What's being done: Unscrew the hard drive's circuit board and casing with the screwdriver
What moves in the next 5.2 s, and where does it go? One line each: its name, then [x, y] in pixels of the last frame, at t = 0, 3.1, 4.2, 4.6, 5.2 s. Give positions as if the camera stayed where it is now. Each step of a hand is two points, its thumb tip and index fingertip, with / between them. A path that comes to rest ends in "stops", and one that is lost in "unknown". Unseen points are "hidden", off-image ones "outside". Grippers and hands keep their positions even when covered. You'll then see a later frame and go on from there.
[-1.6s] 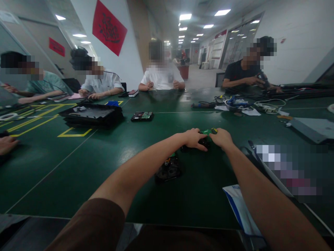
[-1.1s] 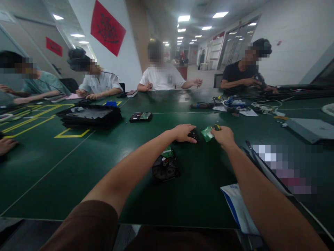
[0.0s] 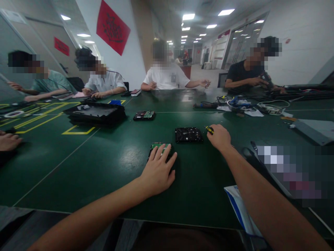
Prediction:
yellow and black screwdriver: [210, 130] [207, 133] [207, 133] [219, 127] [226, 123]
green circuit board: hidden hidden hidden [213, 129] [215, 122]
open black hard drive casing: [159, 162] hidden [75, 164] stops
green circuit board: [160, 149] hidden hidden hidden [96, 143]
right hand: [209, 131]/[209, 128] [205, 133]/[206, 133] [205, 133]/[206, 132] [216, 128]/[217, 128] [221, 121]/[222, 122]

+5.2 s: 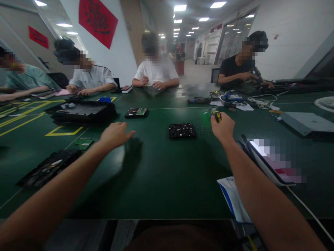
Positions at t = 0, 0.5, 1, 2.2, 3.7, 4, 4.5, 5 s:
yellow and black screwdriver: [218, 117] [211, 127] [201, 130] [200, 131] [199, 131] [215, 124] [212, 131] [207, 131]
green circuit board: [208, 117] [195, 126] [187, 133] [188, 134] [188, 134] [189, 134] [191, 133] [186, 137]
right hand: [213, 116]/[215, 116] [201, 126]/[202, 121] [191, 132]/[193, 127] [193, 132]/[195, 132] [193, 131]/[195, 130] [210, 121]/[211, 123] [209, 132]/[210, 133] [203, 131]/[204, 131]

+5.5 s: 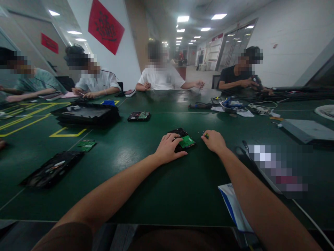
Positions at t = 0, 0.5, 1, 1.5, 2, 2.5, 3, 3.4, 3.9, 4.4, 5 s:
yellow and black screwdriver: [206, 135] [208, 136] [207, 136] [206, 136] [206, 135] [207, 137] [207, 136] [207, 136] [209, 136] [209, 131] [207, 123]
green circuit board: [187, 142] [187, 142] [187, 142] [187, 142] [187, 138] [186, 135] [185, 133] [185, 133] [186, 133] [185, 134] [188, 135]
black hard drive: [181, 139] [181, 138] [182, 138] [182, 138] [184, 135] stops
left hand: [186, 153]/[183, 140] [186, 151]/[186, 143] [186, 151]/[186, 143] [186, 151]/[186, 142] [187, 147]/[186, 140] [184, 147]/[184, 136] [184, 147]/[184, 136] [185, 147]/[184, 136] [185, 149]/[184, 136] [184, 149]/[184, 137] [190, 141]/[183, 136]
right hand: [202, 136]/[204, 136] [205, 136]/[204, 136] [204, 136]/[204, 136] [204, 136]/[204, 135] [204, 135]/[204, 135] [205, 135]/[204, 136] [205, 135]/[204, 136] [204, 135]/[203, 136] [206, 134]/[204, 135] [206, 129]/[206, 130] [203, 120]/[203, 122]

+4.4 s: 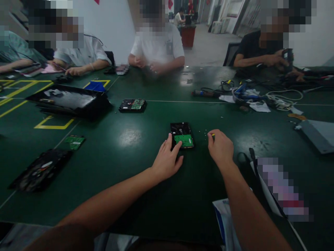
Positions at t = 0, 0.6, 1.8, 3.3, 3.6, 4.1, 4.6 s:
yellow and black screwdriver: [213, 137] [213, 128] [216, 130] [192, 123] [187, 130] stops
green circuit board: [184, 142] [187, 144] [179, 148] [180, 150] [176, 150] stops
black hard drive: [182, 136] [183, 138] [180, 141] [182, 143] [182, 145] [185, 148] [184, 147]
left hand: [182, 156]/[182, 142] [189, 149]/[182, 140] [220, 209]/[219, 192] [181, 159]/[181, 142] [175, 161]/[179, 145] [175, 161]/[181, 149] [176, 160]/[181, 148]
right hand: [210, 134]/[210, 134] [208, 125]/[207, 126] [215, 111]/[220, 112] [188, 130]/[186, 129] [184, 134]/[182, 135] [183, 137]/[182, 137] [183, 137]/[181, 137]

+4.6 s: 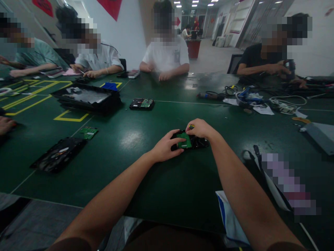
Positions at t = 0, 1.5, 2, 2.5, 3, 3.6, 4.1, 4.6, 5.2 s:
yellow and black screwdriver: [192, 127] [209, 113] [206, 116] [205, 116] [201, 115] [197, 117] [195, 116] [194, 118] [193, 119]
green circuit board: [183, 141] [187, 141] [190, 140] [185, 137] stops
black hard drive: [190, 140] [195, 142] [198, 141] [193, 138] stops
left hand: [182, 151]/[187, 141] [186, 152]/[191, 133] [192, 147]/[192, 132] [188, 150]/[189, 130] [186, 142]/[186, 129] [186, 144]/[187, 130] stops
right hand: [188, 132]/[187, 132] [203, 111]/[204, 108] [203, 113]/[202, 113] [201, 113]/[201, 111] [198, 109]/[198, 111] [193, 111]/[193, 113] [194, 112]/[192, 107] [194, 109]/[189, 109] [193, 112]/[191, 114]

